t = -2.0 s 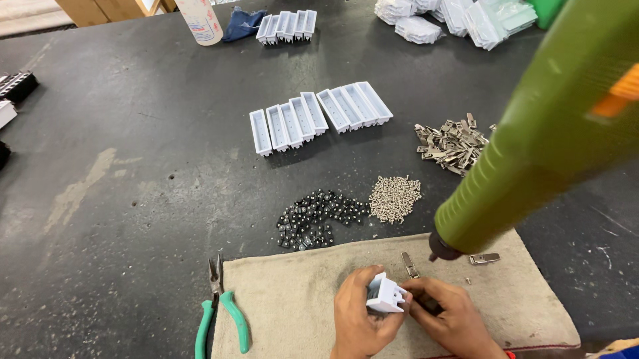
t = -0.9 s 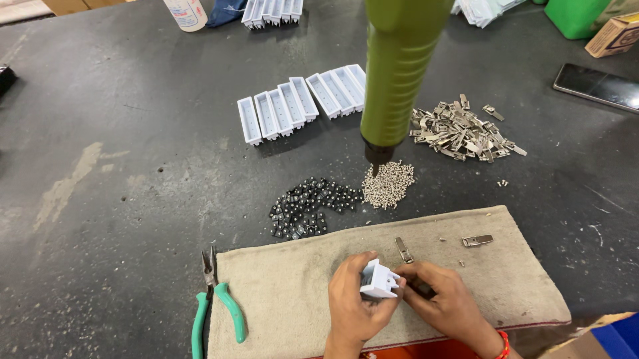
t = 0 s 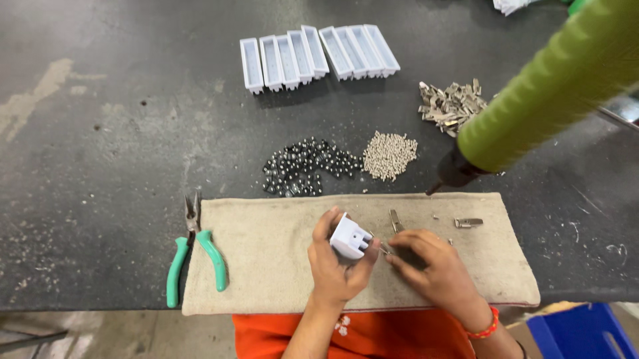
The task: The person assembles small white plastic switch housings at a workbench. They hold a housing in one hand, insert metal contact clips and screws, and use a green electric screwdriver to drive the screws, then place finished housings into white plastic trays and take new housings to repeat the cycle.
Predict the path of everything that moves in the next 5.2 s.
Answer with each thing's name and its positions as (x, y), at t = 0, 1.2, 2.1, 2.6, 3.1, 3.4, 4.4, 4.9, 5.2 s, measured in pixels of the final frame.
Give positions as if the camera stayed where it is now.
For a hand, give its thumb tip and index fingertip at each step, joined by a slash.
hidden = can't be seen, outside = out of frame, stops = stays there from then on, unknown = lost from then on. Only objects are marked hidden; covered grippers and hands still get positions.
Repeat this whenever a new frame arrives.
white plastic switch housing: (349, 237) (355, 248) (364, 259) (371, 262) (372, 263) (372, 264) (374, 268) (377, 266) (380, 267)
metal contact clip: (385, 248) (370, 249) (370, 266) (376, 265) (376, 266) (376, 266) hidden hidden (387, 271)
left hand: (375, 241)/(336, 207) (377, 260)/(355, 219) (391, 260)/(364, 232) (403, 261)/(372, 229) (406, 263)/(373, 228) (405, 264)/(371, 227) (403, 273)/(377, 230) (409, 271)/(380, 228) (410, 269)/(381, 227)
right hand: (391, 261)/(395, 245) (374, 269)/(383, 244) (368, 282)/(381, 259) (400, 181)/(400, 176) (391, 181)/(395, 177) (393, 187)/(396, 185) (400, 283)/(392, 266) (406, 276)/(394, 263) (403, 269)/(398, 255)

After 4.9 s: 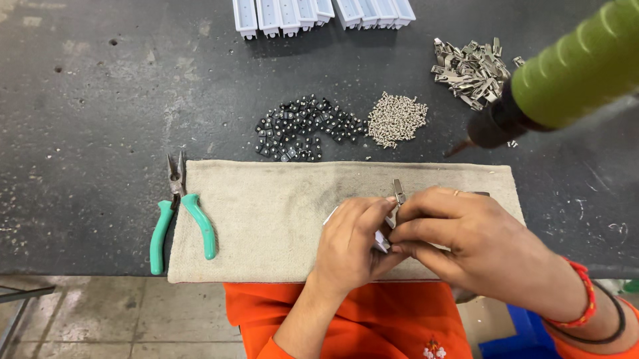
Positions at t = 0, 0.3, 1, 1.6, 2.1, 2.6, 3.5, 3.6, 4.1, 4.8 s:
green electric screwdriver: (569, 75) (569, 75) (569, 75) outside outside (607, 206) (568, 237) (569, 234) (572, 236) (508, 235)
white plastic switch housing: (380, 239) (383, 241) (380, 226) (376, 228) (377, 229) (383, 229) (391, 227) (391, 227) (394, 224) (384, 217)
metal contact clip: hidden (391, 244) (386, 230) (384, 231) (383, 232) (390, 233) (397, 232) (398, 230) (402, 228) (394, 220)
small silver screw: hidden hidden (385, 228) (383, 230) (382, 230) (390, 231) (397, 231) (399, 229) (403, 225) (395, 219)
left hand: (413, 245)/(387, 200) (414, 242)/(389, 199) (412, 224)/(381, 192) (407, 226)/(379, 195) (409, 227)/(379, 195) (413, 226)/(385, 197) (422, 232)/(392, 193) (420, 232)/(392, 193) (425, 229)/(396, 189) (419, 211)/(395, 187)
right hand: (412, 251)/(399, 238) (408, 243)/(404, 229) (612, 73)/(626, 44) unknown

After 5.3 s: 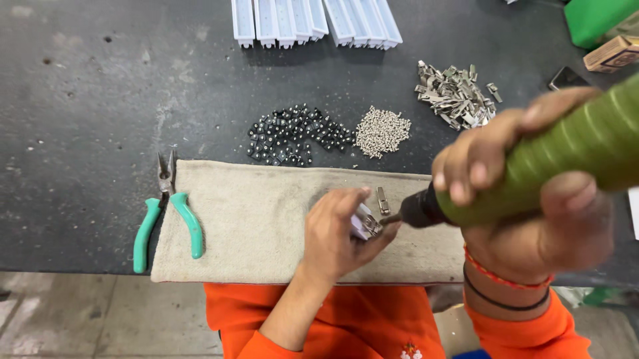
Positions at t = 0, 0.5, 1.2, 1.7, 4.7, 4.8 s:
green electric screwdriver: (544, 165) (462, 28) stops
white plastic switch housing: (362, 222) (354, 218) (336, 218) (354, 225) (299, 214) (307, 223)
metal contact clip: (370, 225) (365, 222) (346, 224) (303, 244) hidden hidden
left hand: (395, 223)/(363, 191) (376, 220)/(352, 192) (367, 218)/(338, 191) (328, 250)/(280, 210) (324, 216)/(292, 195) (334, 221)/(303, 197)
right hand: (575, 182)/(529, 145) (379, 236)/(393, 220) (377, 237)/(388, 219) (382, 225)/(380, 199) (351, 223)/(355, 220) (355, 225)/(359, 222)

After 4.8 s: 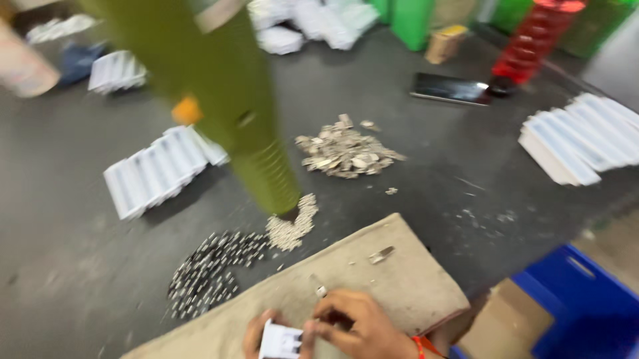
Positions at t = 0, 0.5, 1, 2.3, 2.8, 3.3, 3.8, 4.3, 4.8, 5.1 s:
white plastic switch housing: (281, 341) (288, 337) (288, 339) (292, 331) (289, 332) (278, 345) (282, 346) (297, 343) stops
metal contact clip: hidden hidden (353, 177) (301, 326) (291, 336) (289, 346) (289, 347) (305, 344) stops
left hand: (307, 320)/(264, 315) (317, 322)/(273, 312) (315, 325)/(270, 315) (316, 323)/(274, 307) (315, 328)/(274, 308) (315, 334)/(254, 322) (316, 329)/(269, 318) (323, 329)/(288, 314) (325, 325)/(285, 309) (324, 324)/(283, 312)
right hand: (315, 327)/(319, 319) (348, 272)/(342, 268) (344, 180)/(348, 172) (310, 339)/(309, 310) (303, 355)/(302, 329) outside/(303, 339) outside/(299, 341) (351, 237)/(348, 228) (320, 228)/(319, 220) (324, 227)/(324, 218)

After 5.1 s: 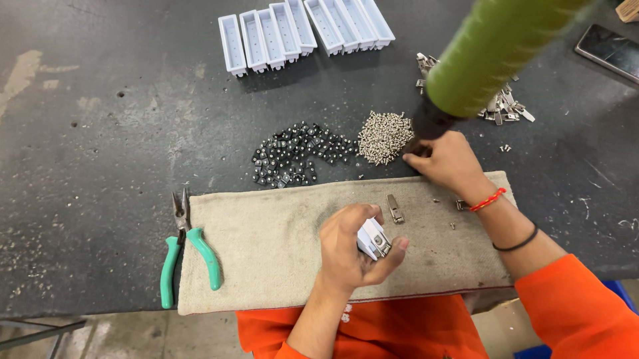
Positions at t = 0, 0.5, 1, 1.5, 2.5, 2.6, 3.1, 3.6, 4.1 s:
green electric screwdriver: (489, 55) (489, 55) (489, 55) (489, 55) (558, 207) (557, 206) (551, 211) (529, 212) (571, 174)
white plastic switch housing: (371, 238) (377, 239) (376, 239) (381, 237) (382, 231) (383, 231) (384, 229) (388, 226) (384, 232)
metal contact clip: (379, 241) (384, 241) (384, 241) (390, 239) (390, 231) (390, 231) (392, 231) (395, 228) (392, 233)
left hand: (404, 237)/(374, 209) (409, 238)/(378, 209) (409, 238)/(378, 206) (411, 234)/(379, 205) (415, 228)/(381, 201) (415, 226)/(383, 200) (414, 226)/(382, 198) (418, 227)/(385, 196) (415, 232)/(383, 202)
right hand: (407, 158)/(409, 150) (434, 214)/(435, 204) (400, 253)/(392, 237) (397, 234)/(397, 223) outside/(596, 206) outside/(599, 211) outside/(601, 229) (565, 239)/(603, 229) (573, 190)/(567, 138)

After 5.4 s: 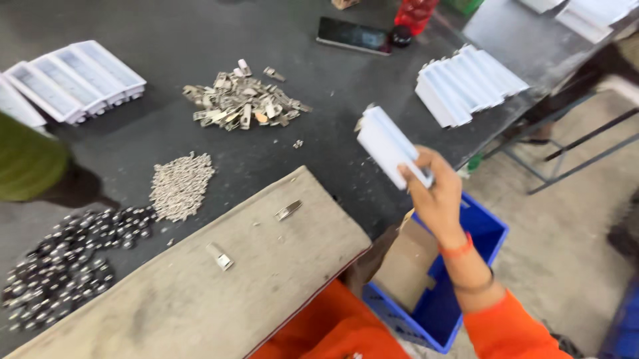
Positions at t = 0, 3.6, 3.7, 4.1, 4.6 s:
right hand: (404, 171)/(412, 169) (369, 172)/(372, 170) (365, 172)/(370, 171) (358, 169)/(364, 169) (357, 172)/(363, 172)

